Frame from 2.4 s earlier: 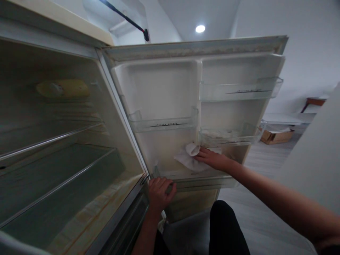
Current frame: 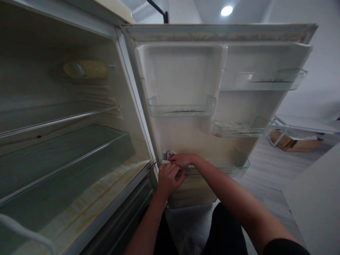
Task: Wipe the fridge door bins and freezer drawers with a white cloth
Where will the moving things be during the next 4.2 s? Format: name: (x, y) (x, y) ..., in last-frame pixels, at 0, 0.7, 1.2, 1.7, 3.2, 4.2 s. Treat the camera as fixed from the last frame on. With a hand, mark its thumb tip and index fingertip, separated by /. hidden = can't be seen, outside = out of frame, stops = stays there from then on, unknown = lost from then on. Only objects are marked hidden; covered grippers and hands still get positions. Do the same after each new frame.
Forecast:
white cloth: (168, 157) (224, 166) (196, 160) (157, 178) (198, 174) hidden
left hand: (183, 171)/(181, 171) (181, 172)/(180, 173) (182, 171)/(181, 171) (168, 188)/(161, 178) (180, 180)/(175, 164) (181, 176)/(176, 170)
right hand: (172, 167)/(172, 170) (229, 166)/(222, 165) (205, 164)/(203, 165) (161, 179)/(160, 174) (205, 176)/(203, 170) unknown

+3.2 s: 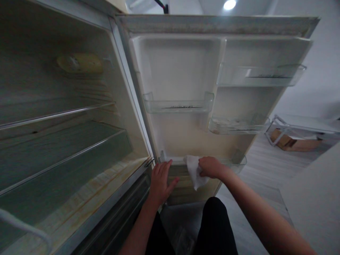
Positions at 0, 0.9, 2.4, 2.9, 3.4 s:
white cloth: (195, 171) hidden (192, 171) (243, 155) (202, 166)
upper fridge door with clear bins: (210, 98) (207, 97) (207, 96) (203, 96) (199, 96)
left hand: (177, 178)/(173, 161) (178, 173)/(174, 167) (175, 173)/(175, 166) (180, 172)/(178, 163) (183, 171)/(178, 162)

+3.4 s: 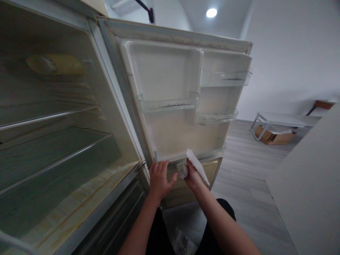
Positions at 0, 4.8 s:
upper fridge door with clear bins: (187, 98) outside
left hand: (175, 172)/(170, 163) outside

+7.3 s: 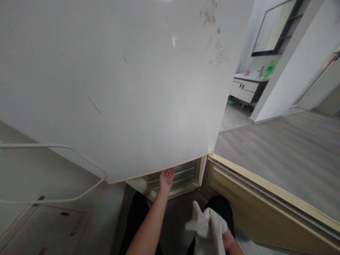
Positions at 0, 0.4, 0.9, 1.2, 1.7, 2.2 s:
white cloth: hidden (206, 228) (204, 230) (205, 234) (207, 238) (202, 240)
white freezer drawer: (171, 174) (171, 174) (172, 180) (174, 184) (175, 188) (175, 191)
left hand: (165, 170)/(167, 169) (163, 172)/(163, 171) (168, 192)/(167, 191) (170, 200)/(169, 200) (167, 208)/(171, 210) (167, 216)/(170, 217)

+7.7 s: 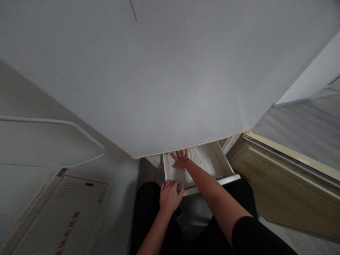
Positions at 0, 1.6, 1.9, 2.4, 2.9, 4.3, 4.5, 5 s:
white cloth: (186, 157) (202, 161) (200, 160) (181, 159) (203, 160) (194, 161) (182, 163) (179, 165)
right hand: (171, 167)/(171, 154) (203, 177)/(204, 152) (195, 179)/(199, 152) (174, 175)/(171, 162) (203, 173)/(203, 150) (193, 180)/(195, 155) (178, 183)/(177, 164) (183, 183)/(174, 163)

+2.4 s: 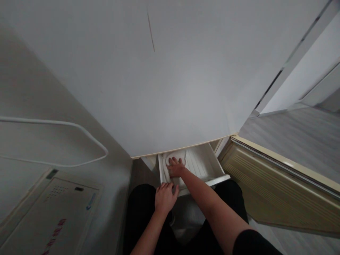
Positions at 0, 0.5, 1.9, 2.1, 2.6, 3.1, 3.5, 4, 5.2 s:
white cloth: (176, 162) (197, 163) (189, 164) (177, 166) (174, 168) (172, 168) (175, 166) (173, 170) (183, 168)
right hand: (169, 178)/(166, 165) (197, 175)/(197, 153) (188, 182)/(189, 158) (173, 186)/(172, 167) (178, 185)/(170, 166) (172, 185)/(167, 171) (173, 184)/(172, 162) (181, 187)/(171, 171) (189, 183)/(186, 158)

